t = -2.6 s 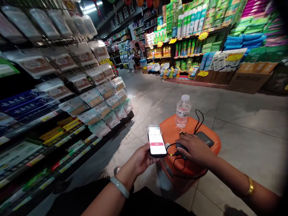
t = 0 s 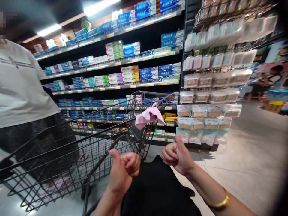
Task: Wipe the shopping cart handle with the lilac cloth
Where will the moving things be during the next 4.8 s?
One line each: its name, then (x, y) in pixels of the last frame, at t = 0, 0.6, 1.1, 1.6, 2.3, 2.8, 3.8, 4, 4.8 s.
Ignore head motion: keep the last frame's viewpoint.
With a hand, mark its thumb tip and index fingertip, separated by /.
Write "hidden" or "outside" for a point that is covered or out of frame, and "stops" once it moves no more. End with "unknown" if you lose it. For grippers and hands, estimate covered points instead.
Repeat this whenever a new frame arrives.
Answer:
lilac cloth: (150, 116) (150, 116) (144, 119) (144, 118) (155, 115) (164, 107) (158, 122) (154, 126) (145, 124)
black wire shopping cart: (92, 150) (92, 150) (92, 150) (100, 135) (107, 129) (114, 126) (112, 129) stops
left hand: (111, 150)/(126, 170) (101, 130)/(123, 153) (114, 115)/(123, 129) (134, 118)/(128, 126) (139, 115)/(135, 122) (154, 110)/(151, 116) (154, 110)/(151, 117) (153, 110)/(151, 115) (142, 115)/(138, 117)
right hand: (179, 135)/(179, 159) (188, 114)/(179, 139) (146, 110)/(148, 115) (144, 118)/(140, 117) (153, 111)/(153, 106) (163, 107)/(162, 104) (155, 121)/(156, 116) (153, 127)/(153, 122) (145, 128)/(146, 123)

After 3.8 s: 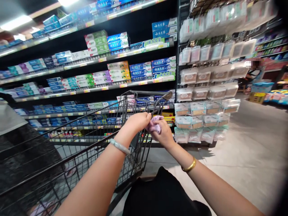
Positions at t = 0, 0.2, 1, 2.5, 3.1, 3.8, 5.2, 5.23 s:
lilac cloth: (155, 125) (151, 130) (143, 128) (137, 146) (148, 138) (143, 125) (145, 145) (144, 147)
black wire shopping cart: (92, 150) (91, 151) (91, 152) (95, 152) (95, 152) (86, 153) (94, 158) (94, 158)
left hand: (150, 113)/(148, 122) (150, 114)/(147, 120) (137, 121)/(132, 123) (129, 123)/(123, 128) (130, 123)/(124, 129) (130, 124)/(125, 129) (132, 123)/(126, 127) (133, 123)/(126, 127)
right hand: (154, 127)/(153, 121) (151, 135)/(151, 129) (141, 138)/(143, 132) (138, 148)/(137, 143) (147, 140)/(151, 130) (143, 128)/(144, 122) (147, 152)/(142, 146) (147, 153)/(142, 147)

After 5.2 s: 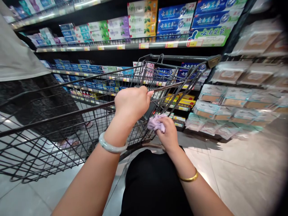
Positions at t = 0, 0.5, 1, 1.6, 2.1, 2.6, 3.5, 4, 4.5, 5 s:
lilac cloth: (157, 124) (148, 134) (148, 125) (147, 123) (144, 110) (132, 120) (127, 118) (127, 108) (107, 117) (118, 106)
black wire shopping cart: (101, 120) (103, 121) (100, 119) (100, 119) (92, 117) (85, 121) (87, 120) (82, 118) (82, 118) (79, 120)
left hand: (152, 91)/(141, 96) (151, 91)/(141, 97) (151, 91)/(141, 97) (152, 91)/(141, 97) (134, 93)/(129, 98) (119, 95)/(112, 108) (113, 95)/(111, 107) (113, 97)/(111, 104) (89, 105)/(87, 118) (90, 106)/(88, 116)
right hand: (157, 131)/(154, 123) (155, 135)/(149, 128) (151, 132)/(146, 123) (147, 128)/(143, 120) (147, 117)/(143, 108) (138, 120)/(131, 111) (131, 119)/(123, 110) (131, 115)/(122, 104) (119, 118)/(108, 106) (119, 113)/(113, 97)

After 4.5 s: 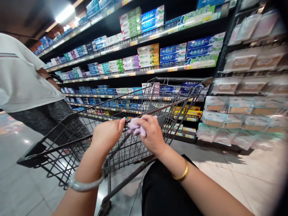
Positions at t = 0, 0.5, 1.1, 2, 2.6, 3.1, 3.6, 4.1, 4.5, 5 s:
lilac cloth: (136, 127) (144, 119) (143, 130) (157, 132) (143, 139) (148, 137) (152, 135) (145, 139) (146, 140) (155, 136)
black wire shopping cart: (118, 129) (117, 131) (116, 137) (121, 139) (118, 139) (117, 140) (118, 137) (117, 138) (119, 137) (122, 137)
left hand: (124, 120)/(119, 129) (125, 120)/(120, 128) (131, 123)/(125, 132) (134, 125)/(126, 134) (128, 126)/(121, 136) (127, 127)/(119, 137) (120, 129)/(113, 140) (126, 126)/(118, 136) (131, 124)/(123, 133) (136, 123)/(129, 124)
right hand: (143, 128)/(137, 119) (145, 124)/(141, 113) (149, 133)/(144, 124) (159, 135)/(159, 126) (149, 141)/(147, 130) (152, 142)/(150, 132) (152, 141)/(152, 131) (149, 145)/(148, 135) (151, 143)/(150, 134) (156, 142)/(156, 134)

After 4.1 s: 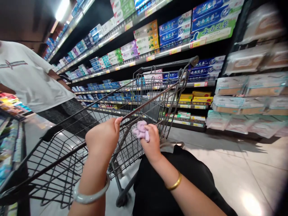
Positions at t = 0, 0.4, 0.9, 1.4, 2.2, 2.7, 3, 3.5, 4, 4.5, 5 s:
lilac cloth: (142, 130) (143, 131) (153, 127) (154, 130) (154, 134) (146, 150) (147, 149) (142, 135) (126, 126) (116, 144) (121, 153)
black wire shopping cart: (112, 131) (114, 130) (116, 130) (118, 130) (117, 133) (117, 135) (115, 138) (113, 136) (110, 138) (109, 138) (109, 142)
left hand: (119, 120)/(114, 129) (124, 117)/(119, 126) (129, 116)/(124, 117) (122, 124)/(117, 131) (115, 128)/(110, 138) (119, 126)/(114, 135) (120, 126)/(115, 135) (122, 126)/(118, 133) (103, 137)/(103, 136) (100, 142)/(99, 150) (103, 142)/(102, 150)
right hand: (146, 136)/(145, 127) (149, 134)/(147, 126) (154, 133)/(154, 125) (153, 137)/(153, 130) (155, 140)/(155, 135) (149, 151)/(148, 145) (152, 150)/(149, 144) (143, 144)/(142, 138) (133, 138)/(130, 132) (122, 150)/(114, 145) (127, 155)/(117, 150)

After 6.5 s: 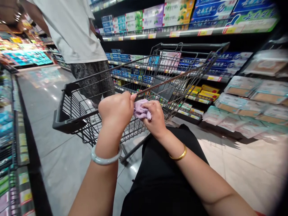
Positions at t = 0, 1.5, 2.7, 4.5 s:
lilac cloth: (142, 110) (136, 126) (128, 130) (108, 114)
left hand: (134, 95)/(126, 103) (121, 124)/(125, 113) (120, 127)/(122, 120) unknown
right hand: (144, 117)/(140, 110) (139, 128)/(133, 124) (130, 130)/(125, 128) (110, 114)/(105, 107)

